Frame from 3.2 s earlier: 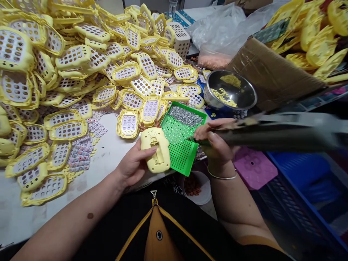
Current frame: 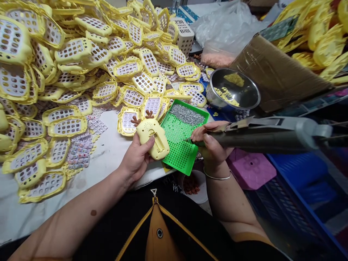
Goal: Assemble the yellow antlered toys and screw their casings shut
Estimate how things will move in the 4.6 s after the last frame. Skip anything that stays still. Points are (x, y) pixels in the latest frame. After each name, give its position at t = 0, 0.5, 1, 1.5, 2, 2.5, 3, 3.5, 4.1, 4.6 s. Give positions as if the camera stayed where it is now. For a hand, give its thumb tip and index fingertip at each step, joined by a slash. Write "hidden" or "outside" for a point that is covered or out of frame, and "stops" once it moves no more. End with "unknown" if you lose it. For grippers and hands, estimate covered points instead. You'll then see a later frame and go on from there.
electric screwdriver: (261, 136) (282, 157) hidden (264, 219) hidden (315, 232) stops
yellow antlered toy: (153, 138) (154, 138) (155, 139) (154, 139) (144, 139) (69, 202) (53, 239) (106, 190) (101, 190) outside
left hand: (158, 136)/(150, 125) (161, 137)/(151, 125) (160, 136)/(152, 126) (159, 136)/(151, 126) (149, 138)/(138, 125) (42, 173)/(78, 186) (15, 257)/(62, 195) (108, 196)/(112, 181) (92, 208)/(95, 190) outside
right hand: (204, 137)/(206, 128) (233, 150)/(238, 140) (196, 191)/(195, 177) (172, 190)/(175, 190) unknown

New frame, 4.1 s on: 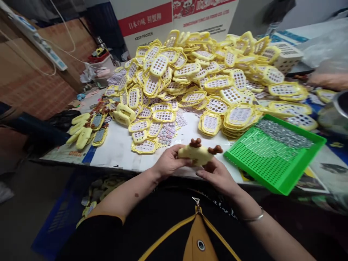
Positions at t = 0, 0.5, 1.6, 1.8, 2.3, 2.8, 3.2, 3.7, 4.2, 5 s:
yellow antlered toy: (195, 155) (139, 182) hidden hidden hidden hidden hidden hidden hidden hidden
yellow antlered toy body with circuit board: (99, 136) (99, 136) (170, 143) (171, 147) (173, 141) (177, 152) (164, 141) (172, 141) (175, 138) (178, 139)
yellow front casing with white keypad: (210, 123) (210, 123) (210, 123) (210, 123) (195, 133) (191, 165) (194, 149) (178, 143) (180, 143) (181, 144)
left hand: (193, 162)/(191, 153) (145, 197)/(153, 184) (175, 151)/(172, 137) (176, 148)/(177, 144) (174, 135)/(178, 136) (180, 146)/(184, 147) (162, 137)/(172, 134) (172, 135)/(171, 126) (179, 139)/(173, 126) (181, 140)/(176, 127)
right hand: (197, 171)/(194, 157) (180, 176)/(176, 165) (178, 140)/(176, 134) (194, 134)/(195, 136) (201, 148)/(196, 146) (196, 154)/(178, 154) (198, 155)/(189, 146) (175, 155)/(180, 137) (174, 157)/(181, 136) (177, 157)/(185, 137)

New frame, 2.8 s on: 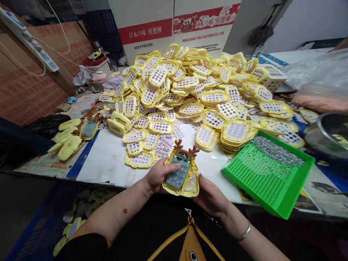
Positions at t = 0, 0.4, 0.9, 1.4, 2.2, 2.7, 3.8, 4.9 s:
yellow antlered toy body with circuit board: (178, 173) (163, 158) (173, 155) (177, 152) (180, 154) (195, 155) (195, 161) (191, 159)
yellow front casing with white keypad: (190, 183) (194, 164) (178, 156) (180, 157) (182, 158) (197, 160) (199, 162) (191, 162)
left hand: (181, 164)/(184, 164) (162, 153)/(172, 149) (171, 151)/(171, 139) (179, 156)/(173, 140) (182, 157)/(175, 141) (198, 165)/(193, 140) (195, 151)/(193, 146) (191, 159)/(187, 150)
right hand: (197, 172)/(177, 170) (199, 174)/(188, 162) (175, 172)/(179, 151) (173, 175)/(180, 150) (177, 175)/(184, 151) (190, 169)/(180, 151) (205, 175)/(185, 167) (200, 165)/(185, 155)

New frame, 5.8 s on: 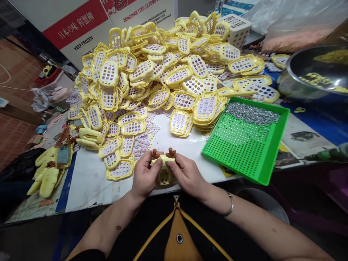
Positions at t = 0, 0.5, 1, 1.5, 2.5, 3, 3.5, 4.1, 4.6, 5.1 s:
yellow antlered toy body with circuit board: (164, 168) (169, 161) (175, 167) (178, 166) (173, 171) (170, 171) (169, 166) (146, 160) (147, 164) (146, 166)
yellow front casing with white keypad: (165, 163) (169, 158) (175, 164) (177, 163) (172, 168) (169, 169) (168, 163) (149, 156) (150, 162) (149, 164)
left hand: (161, 158)/(164, 154) (168, 166)/(168, 159) (172, 175)/(182, 161) (178, 173)/(175, 164) (166, 176)/(173, 169) (161, 177)/(166, 170) (161, 176)/(167, 166) (141, 163)/(152, 152) (147, 169)/(150, 159) (136, 160)/(146, 156)
right hand: (168, 162)/(166, 164) (173, 163)/(170, 160) (172, 170)/(177, 161) (179, 169)/(180, 157) (171, 174)/(169, 167) (170, 172)/(171, 166) (164, 169)/(167, 162) (148, 178)/(161, 176) (149, 177)/(163, 173) (149, 185)/(163, 176)

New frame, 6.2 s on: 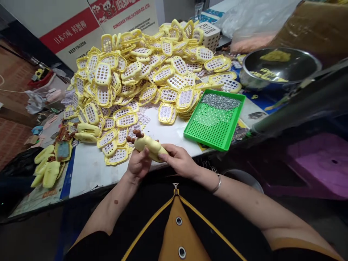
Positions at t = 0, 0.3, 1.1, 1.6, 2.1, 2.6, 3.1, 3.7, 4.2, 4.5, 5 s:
electric screwdriver: (302, 102) (302, 102) (320, 80) (289, 85) (303, 70) (297, 63) (293, 75) (314, 71) (295, 77) (301, 74) (284, 59)
yellow antlered toy body with circuit board: (150, 148) (168, 140) (195, 135) stops
yellow front casing with white keypad: (152, 145) (170, 136) (196, 136) stops
left hand: (150, 147)/(151, 140) (168, 136)/(169, 133) (200, 132)/(202, 129) (201, 130)/(202, 129) (203, 127)/(201, 125) (205, 127)/(203, 126) (204, 127)/(203, 125) (204, 126)/(202, 126) (205, 126)/(203, 125) (204, 127)/(202, 126) (206, 130)/(202, 129)
right hand: (158, 155)/(153, 149) (179, 151)/(173, 143) (238, 104)/(234, 94) (227, 104)/(227, 93) (250, 95)/(256, 80) (241, 97)/(245, 79) (219, 111)/(223, 101) (241, 99)/(247, 86) (232, 101)/(236, 91) (235, 100)/(239, 89) (240, 90)/(244, 75)

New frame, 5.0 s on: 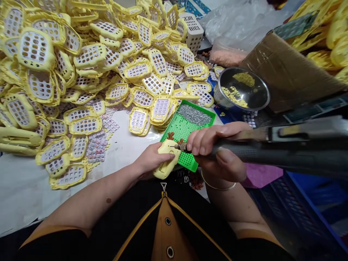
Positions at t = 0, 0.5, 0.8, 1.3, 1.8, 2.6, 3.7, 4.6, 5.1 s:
electric screwdriver: (277, 149) (274, 151) (286, 165) (264, 132) (250, 130) (301, 183) (260, 143) (280, 202) (261, 202)
yellow antlered toy body with circuit board: (166, 159) (166, 161) (167, 160) (168, 154) (162, 144) stops
yellow front casing with white keypad: (167, 160) (166, 162) (168, 161) (169, 155) (163, 145) stops
left hand: (178, 156)/(174, 151) (178, 159)/(176, 153) (179, 156)/(176, 151) (177, 147)/(174, 141) (164, 135)/(162, 129) (164, 135)/(160, 128) (162, 134)/(158, 126) (160, 133)/(157, 128) (161, 134)/(157, 129)
right hand: (219, 154)/(227, 140) (188, 155)/(195, 149) (207, 163)/(212, 150) (208, 134)/(212, 125) (203, 131)/(207, 124) (215, 175)/(221, 162) (201, 140)/(205, 130) (215, 194)/(220, 178) (178, 185)/(181, 182)

